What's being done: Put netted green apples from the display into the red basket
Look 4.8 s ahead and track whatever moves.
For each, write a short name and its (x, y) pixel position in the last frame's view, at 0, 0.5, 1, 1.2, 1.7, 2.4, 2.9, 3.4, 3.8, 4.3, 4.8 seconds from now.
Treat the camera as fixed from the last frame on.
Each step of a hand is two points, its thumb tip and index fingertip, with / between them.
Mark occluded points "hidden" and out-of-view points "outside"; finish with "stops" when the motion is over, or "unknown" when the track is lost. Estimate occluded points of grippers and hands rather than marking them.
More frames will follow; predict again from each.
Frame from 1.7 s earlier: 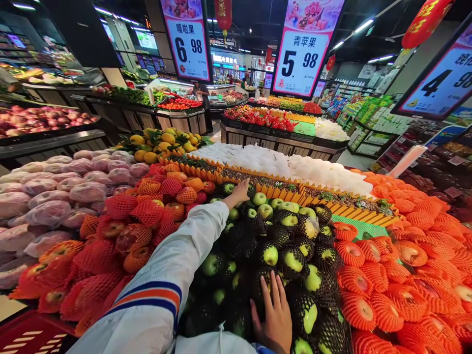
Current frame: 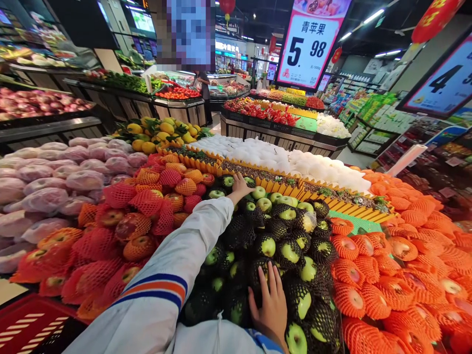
green apple: (228, 181) (228, 181) (228, 181) (228, 181) (228, 181) (231, 182) (235, 179) (239, 174) (241, 222) (230, 247) (233, 266)
black foam net sleeve: hidden hidden hidden hidden hidden hidden hidden hidden hidden (266, 310) (270, 327)
left hand: (257, 190)/(241, 174) (256, 191)/(247, 177) (264, 211)/(266, 205) (259, 212)/(264, 201) (243, 197)/(239, 195) (237, 200)/(244, 187) (238, 180)/(229, 179) (241, 170)/(240, 173) (242, 226)/(240, 215) (234, 252)/(229, 237) (234, 270)/(234, 252)
right hand: (253, 287)/(259, 268) (254, 287)/(259, 268) (254, 286)/(259, 268) (254, 286)/(259, 267) (253, 286)/(259, 267) (253, 287)/(259, 268) (254, 286)/(259, 267) (253, 286)/(259, 267) (253, 285)/(259, 266) (257, 301)/(266, 278) (259, 326)/(270, 295)

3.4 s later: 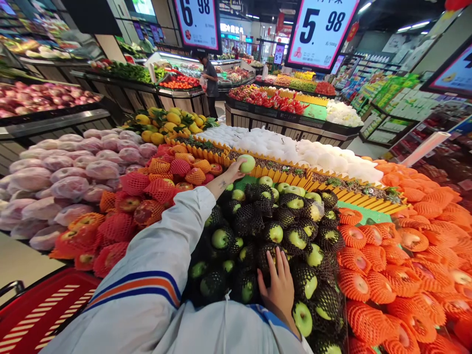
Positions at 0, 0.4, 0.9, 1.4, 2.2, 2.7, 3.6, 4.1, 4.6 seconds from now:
green apple: (246, 163) (250, 209) (240, 233) (243, 251) (238, 294) (243, 302) (234, 306) (233, 312) (244, 321)
black foam net sleeve: hidden hidden (275, 288) (278, 303) (259, 327) (251, 331) (246, 293) (239, 299) (248, 305)
left hand: (249, 160)/(247, 163) (251, 214)/(249, 203) (244, 237)/(239, 224) (244, 253)/(244, 237) (236, 307)/(243, 256) (245, 293)/(255, 280) (222, 277)/(243, 282) (231, 268)/(254, 280) (242, 274)/(258, 298)
right hand: (261, 268)/(267, 251) (262, 268)/(267, 251) (266, 281)/(274, 261) (268, 301)/(278, 276) (250, 340)/(248, 347) (258, 317)/(259, 310) (266, 300)/(268, 287) (251, 319)/(252, 284) (234, 329)/(256, 282)

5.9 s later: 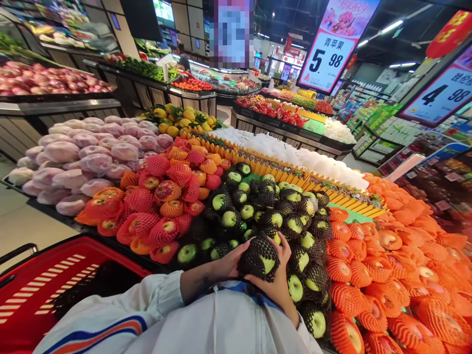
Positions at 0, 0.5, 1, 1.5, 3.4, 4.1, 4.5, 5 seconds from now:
green apple: (261, 258) (259, 164) (257, 175) hidden hidden hidden hidden hidden
black foam net sleeve: (260, 258) (259, 164) (257, 175) hidden hidden hidden hidden hidden
left hand: (249, 241)/(269, 249) (262, 165)/(256, 156) (256, 186)/(261, 178) unknown
right hand: (245, 276)/(268, 240) (248, 244)/(266, 225) unknown

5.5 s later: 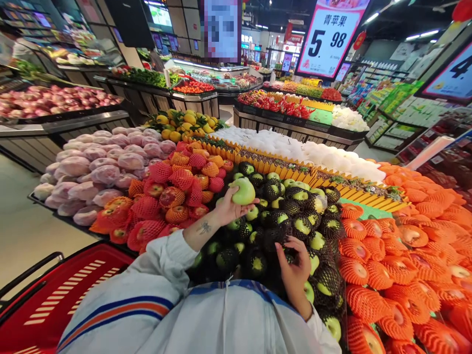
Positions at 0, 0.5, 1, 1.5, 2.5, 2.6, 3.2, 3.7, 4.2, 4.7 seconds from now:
green apple: (243, 192) (258, 255) (253, 265) (259, 284) (261, 275) (264, 271) (276, 275) (260, 282) (240, 183) (238, 182)
black foam net sleeve: (284, 246) (256, 304) (253, 305) (260, 292) (259, 277) (262, 274) (275, 277) (259, 284) (240, 183) (238, 182)
left hand: (240, 184)/(255, 196) (252, 250)/(273, 260) (253, 257)/(262, 259) (251, 288)/(272, 281) (257, 251)/(265, 261) (257, 252)/(258, 250) (257, 282)/(263, 256) (251, 322)/(271, 259) (241, 196)/(245, 177) (245, 194)/(241, 181)
right hand: (280, 245)/(285, 245) (250, 294)/(247, 280) (265, 315)/(268, 310) (266, 275)/(271, 276) (245, 298)/(270, 253) (248, 290)/(274, 253) (259, 294)/(284, 254) (257, 312)/(264, 256) (263, 270)/(279, 245) (280, 260)/(290, 246)

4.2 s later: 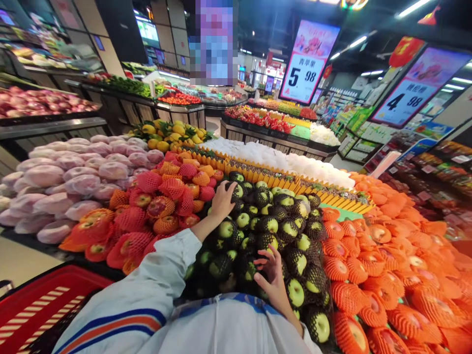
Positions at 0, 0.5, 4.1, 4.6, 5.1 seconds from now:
right hand: (257, 271)/(270, 247) (272, 261)/(280, 247) (237, 261)/(238, 244) (284, 279)/(285, 264) (317, 290)/(324, 277)

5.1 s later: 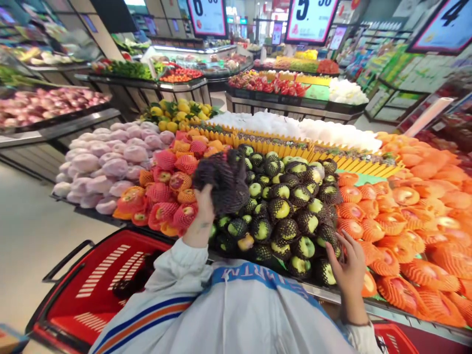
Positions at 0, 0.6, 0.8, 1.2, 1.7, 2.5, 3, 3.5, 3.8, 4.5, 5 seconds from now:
black foam net sleeve: hidden hidden hidden hidden (267, 206) (306, 191) (301, 155) (303, 147) (305, 177) (270, 208) (268, 218)
green apple: hidden hidden hidden hidden hidden hidden (288, 161) (290, 158) (291, 175) (260, 205) (269, 216)
right hand: (327, 244)/(335, 233) (331, 228)/(338, 220) (321, 221)/(326, 214) (280, 192)/(283, 183) (278, 211)/(278, 201) (309, 180)/(296, 182) (294, 153)/(298, 154) (293, 153)/(301, 149) (298, 168)/(292, 173) (290, 225)/(286, 216) (281, 218)/(283, 213)

